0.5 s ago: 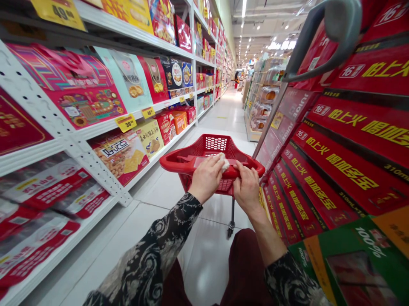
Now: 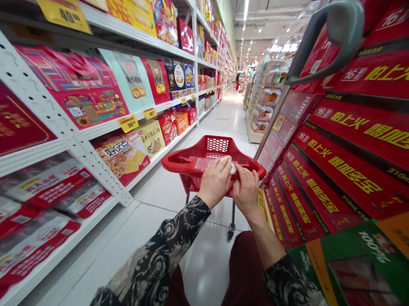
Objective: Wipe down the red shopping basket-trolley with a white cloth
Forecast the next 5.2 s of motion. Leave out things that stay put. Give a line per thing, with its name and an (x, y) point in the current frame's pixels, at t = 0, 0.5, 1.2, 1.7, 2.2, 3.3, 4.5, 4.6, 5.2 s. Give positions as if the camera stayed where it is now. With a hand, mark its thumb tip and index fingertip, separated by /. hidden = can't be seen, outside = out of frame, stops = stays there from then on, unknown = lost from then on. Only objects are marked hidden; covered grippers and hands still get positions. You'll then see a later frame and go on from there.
red shopping basket-trolley: (212, 162) (213, 163) (214, 162) (214, 163) (218, 164) (213, 166) (215, 169) (215, 170) (213, 164)
white cloth: (229, 165) (203, 158) (212, 160) (192, 158) (206, 163) (191, 171) (190, 180) (191, 182) (218, 179)
left hand: (230, 173)/(233, 164) (203, 162)/(205, 156) (212, 166)/(216, 159) (193, 159)/(193, 158) (207, 167)/(205, 167) (193, 178)/(195, 173) (191, 181)/(193, 181) (192, 184)/(194, 183) (221, 188)/(223, 182)
right hand: (238, 180)/(234, 165) (238, 181)/(233, 165) (237, 180)/(232, 165) (237, 180)/(232, 168) (245, 172)/(244, 162) (220, 175)/(215, 171) (213, 189)/(209, 184) (215, 190)/(210, 185) (233, 173)/(229, 171)

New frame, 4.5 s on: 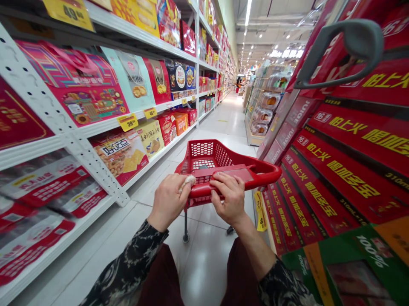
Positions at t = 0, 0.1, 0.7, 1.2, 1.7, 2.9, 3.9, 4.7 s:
red shopping basket-trolley: (216, 170) (215, 171) (214, 164) (212, 166) (205, 166) (210, 171) (211, 171) (212, 178)
white cloth: (190, 180) (191, 183) (219, 180) (212, 170) (222, 175) (230, 177) (214, 173) (220, 181)
left hand: (191, 181)/(193, 181) (192, 184)/(194, 183) (222, 189)/(224, 183) (211, 173)/(214, 172) (223, 180)/(225, 177) (230, 180)/(231, 179) (214, 172)/(216, 175) (220, 187)/(222, 180)
right hand: (213, 189)/(209, 184) (215, 190)/(210, 185) (234, 174)/(229, 172) (237, 176)/(230, 172) (229, 182)/(223, 179) (236, 184)/(231, 181) (235, 182)/(229, 181) (235, 186)/(233, 181)

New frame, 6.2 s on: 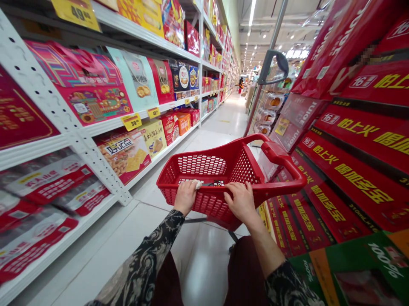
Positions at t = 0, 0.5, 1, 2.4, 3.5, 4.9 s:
white cloth: (198, 184) (186, 185) (185, 188) (204, 188) (201, 187) (239, 174)
left hand: (195, 188)/(198, 183) (184, 190)/(188, 184) (183, 192)/(186, 186) (197, 197)/(206, 187) (194, 194)/(202, 184) (207, 198)/(209, 185)
right hand: (227, 192)/(223, 188) (230, 188)/(228, 185) (222, 193)/(218, 190) (220, 197)/(216, 190) (219, 199)/(216, 193) (244, 182)/(240, 167)

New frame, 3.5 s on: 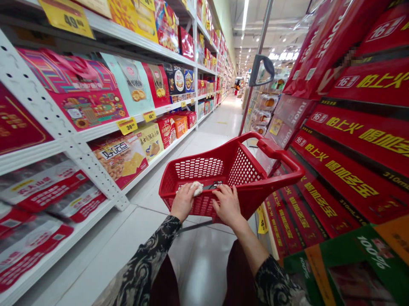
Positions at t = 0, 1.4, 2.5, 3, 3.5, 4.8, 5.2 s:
white cloth: (197, 188) (233, 174) (229, 174) (231, 181) (243, 168) (232, 176) (231, 176)
left hand: (190, 195)/(198, 185) (203, 199)/(205, 186) (201, 199)/(204, 185) (200, 199)/(203, 185) (198, 200)/(202, 185) (186, 201)/(186, 184) (186, 222)/(185, 204)
right hand: (214, 199)/(212, 193) (239, 182)/(234, 167) (233, 179)/(227, 176) (233, 177)/(233, 178) (251, 169)/(248, 163) (237, 184)/(232, 177) (236, 181)/(232, 175)

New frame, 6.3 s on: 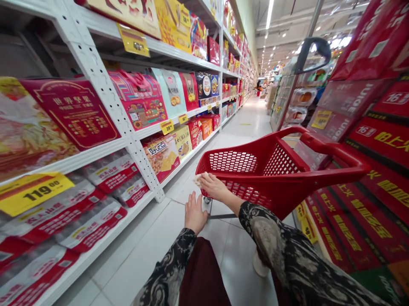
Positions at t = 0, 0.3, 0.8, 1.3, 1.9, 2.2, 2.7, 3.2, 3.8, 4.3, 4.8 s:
white cloth: (199, 180) (207, 193) (215, 193) (209, 204) (212, 200) (216, 183) (225, 180) (232, 184) (244, 183) (252, 198) (264, 200)
left hand: (204, 212)/(201, 195) (208, 210)/(204, 193) (216, 188)/(220, 189) (205, 194)/(206, 187) (209, 209)/(206, 192) (213, 207)/(210, 191) (224, 208)/(221, 192) unknown
right hand: (204, 188)/(199, 183) (210, 200)/(206, 196) (220, 187)/(212, 179) (211, 204)/(202, 195) (215, 200)/(210, 195) (220, 190)/(213, 183) (230, 192)/(222, 184) (237, 197)/(230, 188) (248, 196)/(242, 185) (257, 208)/(250, 198) (269, 212)/(261, 203)

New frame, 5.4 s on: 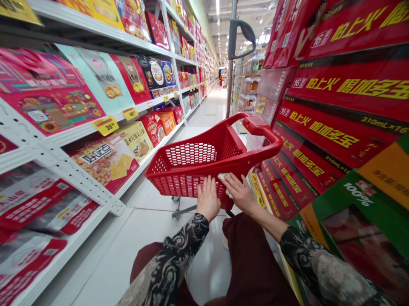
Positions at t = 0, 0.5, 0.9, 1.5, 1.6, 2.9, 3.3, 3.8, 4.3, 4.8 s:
red shopping basket-trolley: (204, 163) (203, 162) (203, 163) (201, 166) (200, 170) (189, 191) (200, 196) (200, 194) (196, 192) (199, 194)
white cloth: (222, 178) (225, 172) (214, 165) (231, 155) (232, 157) (200, 187) (201, 200) (202, 199) (200, 202) (211, 204)
left hand: (215, 197)/(214, 178) (218, 196)/(217, 176) (213, 192)/(212, 173) (195, 184)/(192, 167) (194, 189)/(192, 170) (173, 235)/(164, 206) (210, 251)/(208, 213) (179, 244)/(185, 219) (178, 234)/(181, 217) (201, 246)/(204, 218)
right hand: (230, 189)/(222, 180) (233, 184)/(224, 176) (219, 177)/(211, 168) (234, 160)/(230, 146) (234, 162)/(230, 149) (205, 193)/(195, 183) (205, 202)/(201, 199) (205, 206)/(196, 198) (209, 209)/(193, 194) (219, 209)/(207, 200)

